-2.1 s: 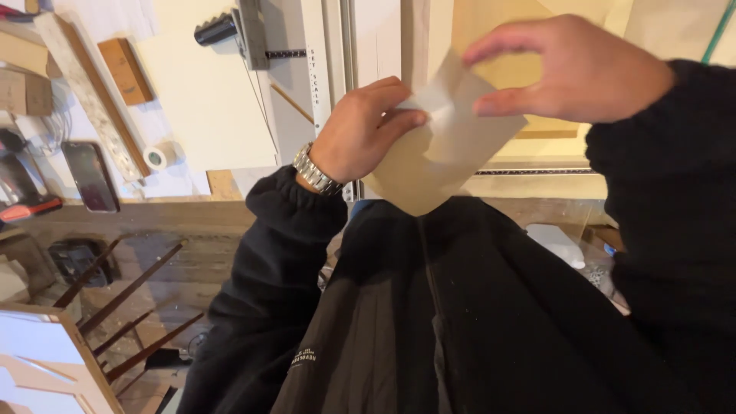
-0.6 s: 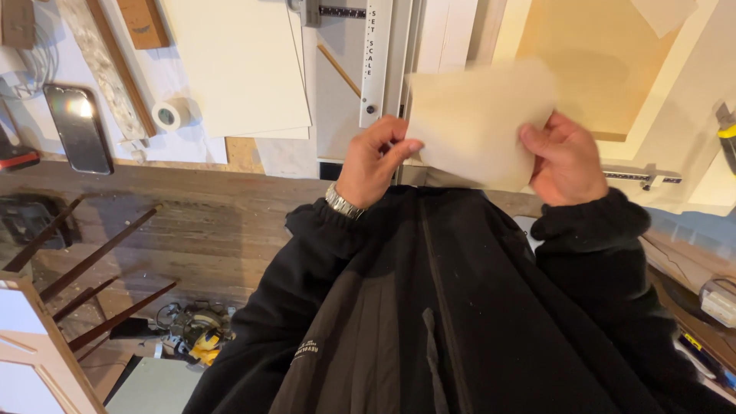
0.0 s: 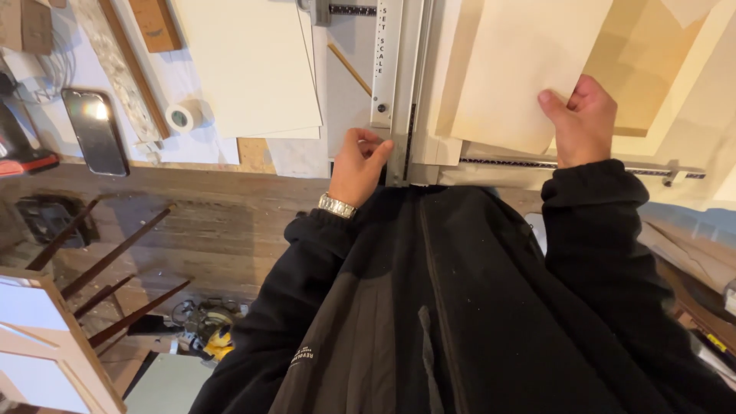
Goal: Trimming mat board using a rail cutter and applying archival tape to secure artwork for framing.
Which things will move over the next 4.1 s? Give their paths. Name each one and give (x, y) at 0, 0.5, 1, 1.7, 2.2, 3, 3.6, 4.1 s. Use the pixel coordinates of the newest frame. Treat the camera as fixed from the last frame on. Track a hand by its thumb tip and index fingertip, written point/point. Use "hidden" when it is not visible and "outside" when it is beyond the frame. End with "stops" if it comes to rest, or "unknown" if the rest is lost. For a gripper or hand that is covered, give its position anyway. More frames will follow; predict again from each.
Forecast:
cream paper sheet: (523, 63) (498, 77) (490, 80) (490, 83) (483, 82) stops
hinged metal guide rail: (403, 86) (395, 96) (412, 97) (408, 98) (414, 95) (402, 95) (415, 91) (416, 88)
left hand: (388, 145)/(371, 138) (368, 151)/(374, 157) (383, 152)/(385, 156) (379, 153)/(380, 158) (384, 147)/(383, 150) (373, 149)/(374, 155) (386, 140)/(382, 142) (390, 135)/(385, 137)
right hand: (544, 94)/(551, 79) (509, 91)/(517, 78) (493, 92)/(499, 79) (491, 92)/(491, 74) (492, 86)/(493, 77) (492, 82)/(492, 73) (487, 78)/(486, 72) (486, 76)/(487, 69)

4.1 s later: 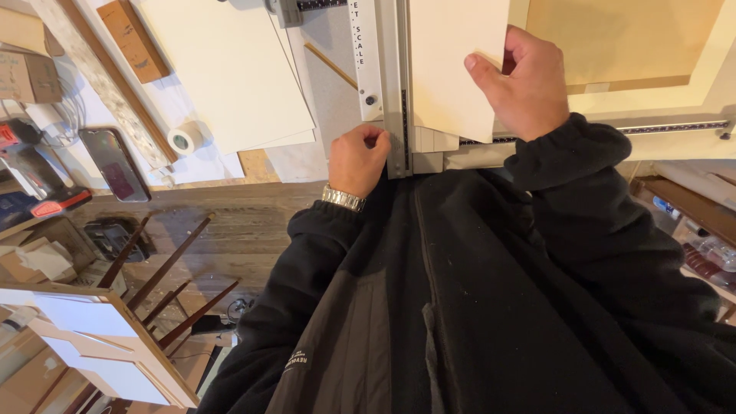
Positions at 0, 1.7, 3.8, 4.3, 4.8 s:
cream paper sheet: (458, 67) (386, 171) stops
hinged metal guide rail: (393, 85) (379, 109) (394, 131) (385, 131) (396, 128)
cutter head with black handle: (279, 9) hidden hidden hidden (414, 61)
right hand: (473, 58)/(474, 51) (483, 110)/(496, 87) unknown

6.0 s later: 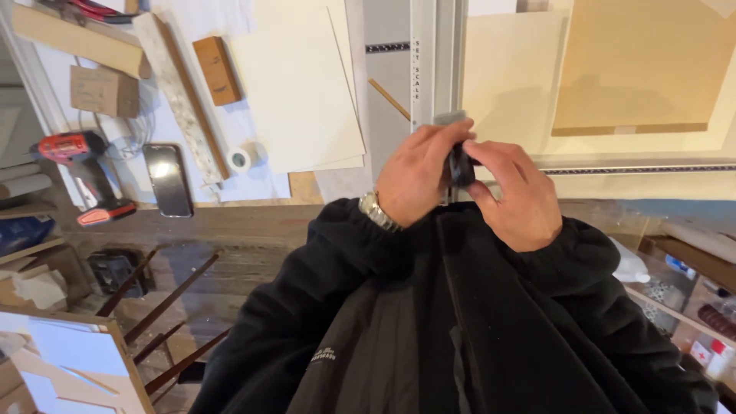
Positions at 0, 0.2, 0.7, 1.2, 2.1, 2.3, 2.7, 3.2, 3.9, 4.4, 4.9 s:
cream paper sheet: (512, 78) (512, 78) (512, 78) (638, 35) (300, 67) stops
hinged metal guide rail: (446, 75) (446, 75) (446, 75) (446, 75) (446, 75) (446, 75) (467, 88) (422, 96) (366, 100) (381, 94) (457, 71)
cutter head with black handle: (457, 155) (414, 70) outside hidden hidden hidden hidden hidden hidden hidden hidden
narrow cream paper strip: hidden hidden hidden hidden hidden hidden hidden (469, 68) (466, 68) (563, 69) (637, 78)
left hand: (449, 167)/(468, 121) (391, 83)/(398, 49) outside (382, 83)/(370, 65) (331, 121)/(320, 102) (445, 163)/(430, 151) (470, 161)/(444, 144) (401, 146)/(409, 158) (358, 157)/(349, 150) (397, 153)/(389, 143) (469, 136)/(451, 134)
right hand: (475, 182)/(470, 144) (456, 165)/(465, 123) (554, 102)/(576, 84) (644, 58)/(650, 77) (506, 150)/(508, 134) (500, 150)/(502, 132) (507, 157)/(499, 138) (508, 151)/(497, 130) (471, 83)/(489, 56) (556, 90)/(548, 97) (630, 95)/(624, 101)

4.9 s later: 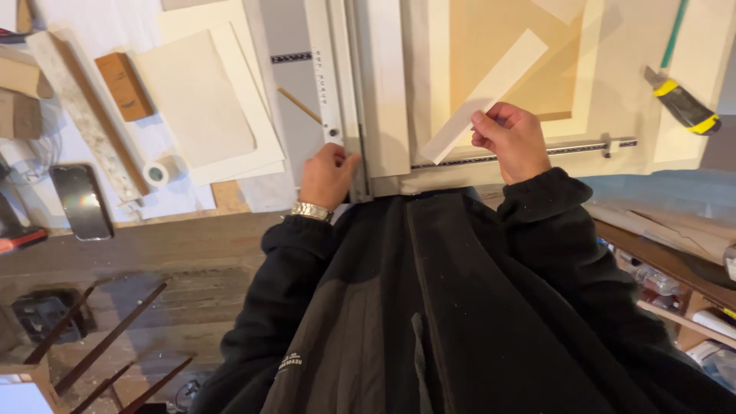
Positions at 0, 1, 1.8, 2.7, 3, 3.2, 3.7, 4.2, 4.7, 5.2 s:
hinged metal guide rail: (345, 94) (322, 74) stops
narrow cream paper strip: (483, 97) (536, 88) (549, 137) (547, 193) (544, 189) (548, 161) outside outside stops
narrow cream paper strip: (560, 9) (560, 9) (560, 9) (560, 9) (560, 9) (560, 9) (560, 9) outside outside outside
left hand: (359, 155)/(344, 153) (509, 89)/(503, 80) (490, 116)/(490, 116) (457, 159)/(456, 155) (467, 160)/(466, 156) (461, 147)/(456, 143) (459, 100)/(453, 98) (458, 104)/(451, 96) (448, 96)/(442, 84) (446, 94)/(442, 83)
right hand: (478, 112)/(476, 117) (529, 99)/(523, 95) (539, 126)/(538, 120) (560, 151)/(561, 133) (526, 162)/(524, 156) (539, 153)/(531, 145) (688, 14)/(700, 4) outside outside (655, 7)/(668, 7)

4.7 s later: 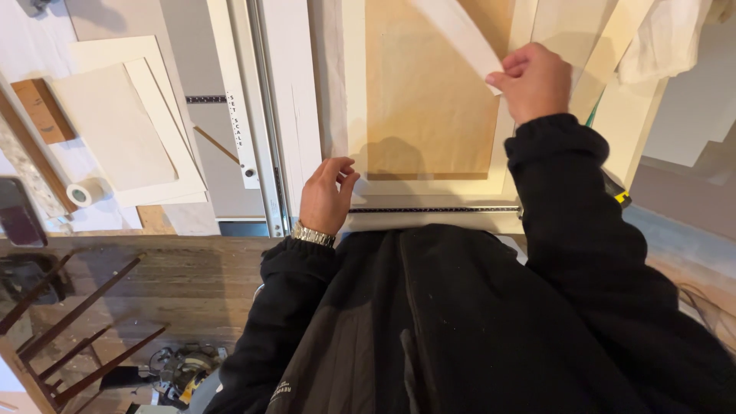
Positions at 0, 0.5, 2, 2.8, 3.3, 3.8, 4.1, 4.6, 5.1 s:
narrow cream paper strip: (460, 34) (564, 67) (542, 90) (415, 177) (402, 145) stops
left hand: (355, 175)/(350, 164) (353, 174)/(350, 163) (339, 163)/(321, 151) (363, 187)/(364, 183) (342, 150)/(338, 145) (340, 153)/(335, 143) (340, 153)/(335, 143) (341, 153)/(337, 143) (338, 154)/(334, 153)
right hand: (492, 79)/(510, 71) (562, 105)/(575, 106) (523, 135)/(524, 137) (455, 178)/(460, 165) (449, 155)/(457, 145) (445, 155)/(456, 146) (443, 157)/(455, 146) (444, 156)/(457, 146) (442, 156)/(461, 152)

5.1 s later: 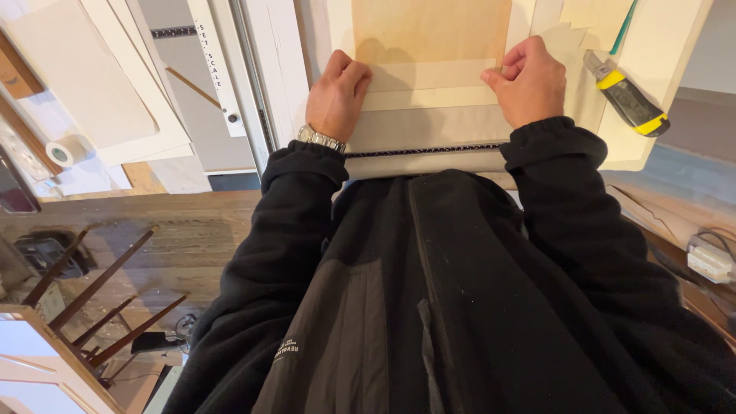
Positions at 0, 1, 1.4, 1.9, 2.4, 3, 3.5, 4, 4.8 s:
white tape roll: (66, 152) (66, 152) (66, 152) (41, 152) (398, 152) (525, 172) (496, 188) (462, 200) (432, 168)
left hand: (367, 76)/(363, 74) (245, 120)/(238, 117) (76, 168)/(48, 168) (60, 157)/(44, 155) (389, 177)/(383, 161) (516, 201)/(523, 186) (479, 212)/(497, 209) (442, 225)/(456, 224) (426, 192)/(420, 176)
right hand: (485, 75)/(509, 66) (514, 107)/(535, 106) (502, 120)/(519, 120) (487, 136)/(502, 136) (416, 183)/(419, 126) (549, 203)/(557, 155) (508, 211)/(534, 202) (473, 225)/(498, 216) (476, 198)/(494, 192)

